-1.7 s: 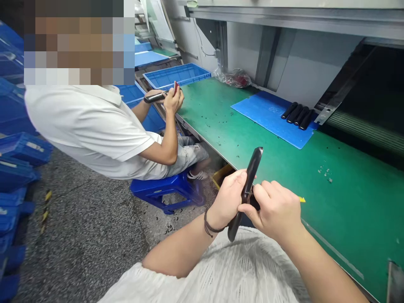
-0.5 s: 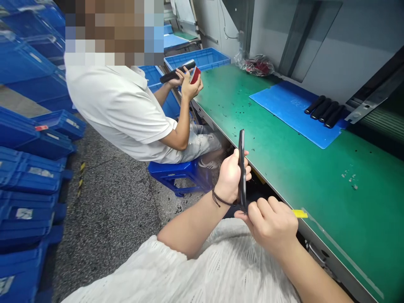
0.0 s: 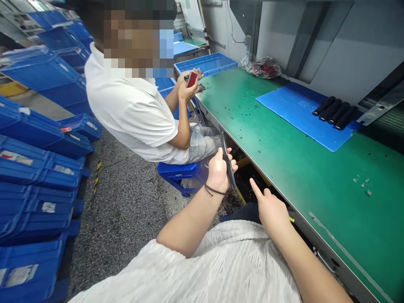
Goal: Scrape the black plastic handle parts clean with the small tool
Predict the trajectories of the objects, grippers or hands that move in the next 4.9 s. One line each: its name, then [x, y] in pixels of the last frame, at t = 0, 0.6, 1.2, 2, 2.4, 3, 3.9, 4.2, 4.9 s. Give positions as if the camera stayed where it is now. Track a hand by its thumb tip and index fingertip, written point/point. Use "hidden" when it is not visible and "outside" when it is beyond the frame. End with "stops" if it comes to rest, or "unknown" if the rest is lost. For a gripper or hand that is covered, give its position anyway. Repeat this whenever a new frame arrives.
black plastic handle part: [229, 166] [230, 168] [240, 177] [256, 211] [264, 219] [270, 206] [282, 215] [280, 219] [277, 209]
small yellow-handled scraping tool: [291, 220] [258, 195] [258, 209] [279, 224] [323, 220] [342, 231] [369, 221] [383, 232] [340, 233]
left hand: [220, 147]/[230, 149] [223, 152]/[232, 155] [234, 157]/[242, 160] [264, 202]/[255, 207] [268, 206]/[261, 210] [267, 190]/[264, 209] [281, 212]/[265, 220] [286, 200]/[280, 220] [283, 173]/[278, 198]
right hand: [265, 204]/[254, 181] [258, 198]/[251, 190] [246, 209]/[247, 206] [283, 223]/[273, 222] [255, 234]/[275, 231] [266, 212]/[281, 214] [286, 223]/[306, 228] [295, 214]/[305, 218] [271, 221]/[282, 222]

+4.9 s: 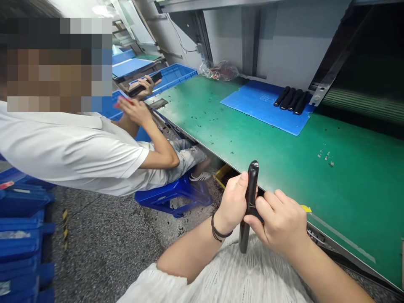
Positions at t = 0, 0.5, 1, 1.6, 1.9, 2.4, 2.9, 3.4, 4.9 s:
black plastic handle part: [249, 205] [239, 189] [228, 182] [215, 180] [229, 205] [239, 216] [242, 211] [248, 210] [245, 122]
small yellow-handled scraping tool: [306, 209] [292, 214] [288, 217] [288, 213] [260, 207] [293, 196] [267, 225] [311, 191] hidden
left hand: [246, 168]/[251, 193] [231, 148]/[238, 175] [215, 146]/[226, 161] [206, 176]/[217, 188] [221, 210]/[226, 207] [231, 222]/[235, 215] [236, 219]/[235, 211] [242, 217]/[239, 212] unknown
right hand: [245, 218]/[260, 215] [229, 243]/[253, 228] [232, 229]/[251, 232] [258, 204]/[239, 184] [247, 215]/[256, 215] [238, 236]/[254, 225] [254, 228]/[255, 218] [245, 222]/[265, 216] [401, 74]/outside

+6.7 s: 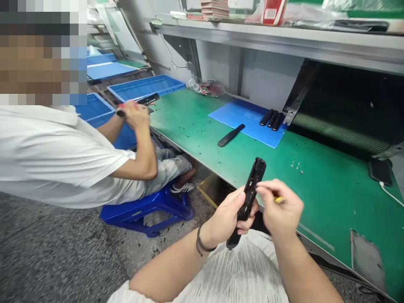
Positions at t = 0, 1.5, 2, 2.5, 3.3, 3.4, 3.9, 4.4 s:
black plastic handle part: [247, 200] [226, 184] [230, 190] [234, 196] [232, 183] [229, 180] [220, 174] [200, 173]
small yellow-handled scraping tool: [278, 199] hidden [303, 162] [284, 187] [272, 197] [269, 201] [263, 211] [266, 215]
left hand: [245, 188]/[262, 190] [222, 190]/[229, 174] unknown
right hand: [262, 188]/[260, 189] [245, 184]/[249, 179] [241, 185]/[263, 180] [234, 191]/[251, 193] [223, 212]/[242, 210] [219, 219]/[240, 213] [218, 219]/[229, 219] [238, 214]/[230, 206]

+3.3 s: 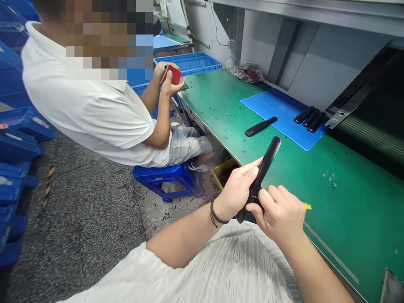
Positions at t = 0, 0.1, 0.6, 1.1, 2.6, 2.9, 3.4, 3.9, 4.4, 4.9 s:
black plastic handle part: [259, 178] [258, 174] [249, 165] [227, 158] [239, 200] [241, 203] [251, 208] [261, 204] [260, 201] [266, 203]
small yellow-handled scraping tool: [306, 206] [301, 209] [286, 216] [284, 221] [295, 210] [302, 212] [314, 222] [274, 202] [327, 209] [281, 197]
left hand: [260, 165]/[267, 158] [258, 162]/[266, 155] [246, 148]/[254, 142] [225, 145]/[233, 141] [252, 203]/[238, 207] [251, 198]/[240, 205] [249, 194]/[246, 207] [257, 208]/[246, 212] [259, 203]/[248, 216] [266, 201]/[252, 213]
right hand: [246, 204]/[264, 208] [241, 210]/[260, 211] [235, 210]/[246, 213] [253, 210]/[246, 199] [233, 237]/[255, 229] [238, 230]/[261, 231] [246, 217]/[260, 216] [261, 219]/[272, 210] [260, 207]/[276, 216] [266, 207]/[279, 207]

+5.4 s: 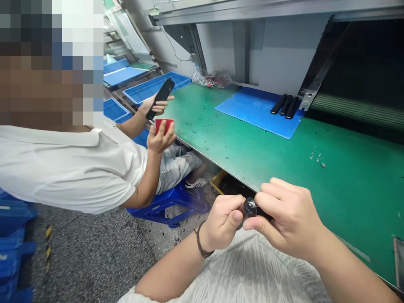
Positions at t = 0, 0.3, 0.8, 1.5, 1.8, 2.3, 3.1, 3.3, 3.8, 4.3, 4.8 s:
black plastic handle part: [249, 209] [247, 203] [241, 219] [234, 191] [225, 187] [208, 183] [226, 217] [226, 217] [228, 213] [216, 199] [233, 195]
small yellow-handled scraping tool: [292, 198] [316, 199] [303, 204] [285, 213] [280, 215] [240, 203] [231, 212] [233, 220] [293, 198] [249, 214] [256, 221]
left hand: [242, 216]/[238, 223] [241, 211]/[240, 221] [240, 183]/[242, 208] [224, 154]/[232, 181] [210, 148]/[223, 169] [193, 153]/[205, 170] [218, 226]/[219, 216] [217, 228]/[222, 217] [223, 219]/[219, 216] [203, 174]/[217, 192] [230, 191]/[229, 181]
right hand: [244, 217]/[271, 218] [245, 217]/[264, 212] [237, 223]/[255, 213] [227, 238]/[249, 229] [223, 236]/[245, 231] [238, 211]/[236, 202] [219, 237]/[240, 224] [221, 237]/[242, 231] [223, 232]/[250, 221] [236, 216]/[238, 212] [242, 217]/[245, 225]

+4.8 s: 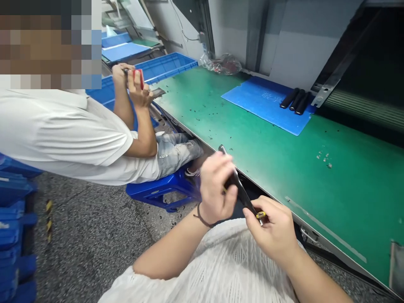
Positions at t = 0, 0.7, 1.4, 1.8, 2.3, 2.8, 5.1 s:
black plastic handle part: [239, 187] [239, 212] [239, 205] [245, 202] [248, 202] [251, 200] hidden
small yellow-handled scraping tool: [261, 215] [248, 216] [303, 218] [260, 208] [319, 210] [268, 201] [370, 144]
left hand: [237, 183]/[236, 172] [236, 193]/[234, 200] [231, 183]/[233, 196] [240, 178]/[235, 197] [244, 178]/[234, 198] [248, 177]/[238, 198] unknown
right hand: [247, 210]/[249, 218] [233, 238]/[254, 231] [238, 226]/[257, 228] [242, 226]/[262, 215] [246, 218]/[271, 219] [250, 213]/[272, 210] [349, 143]/[348, 143]

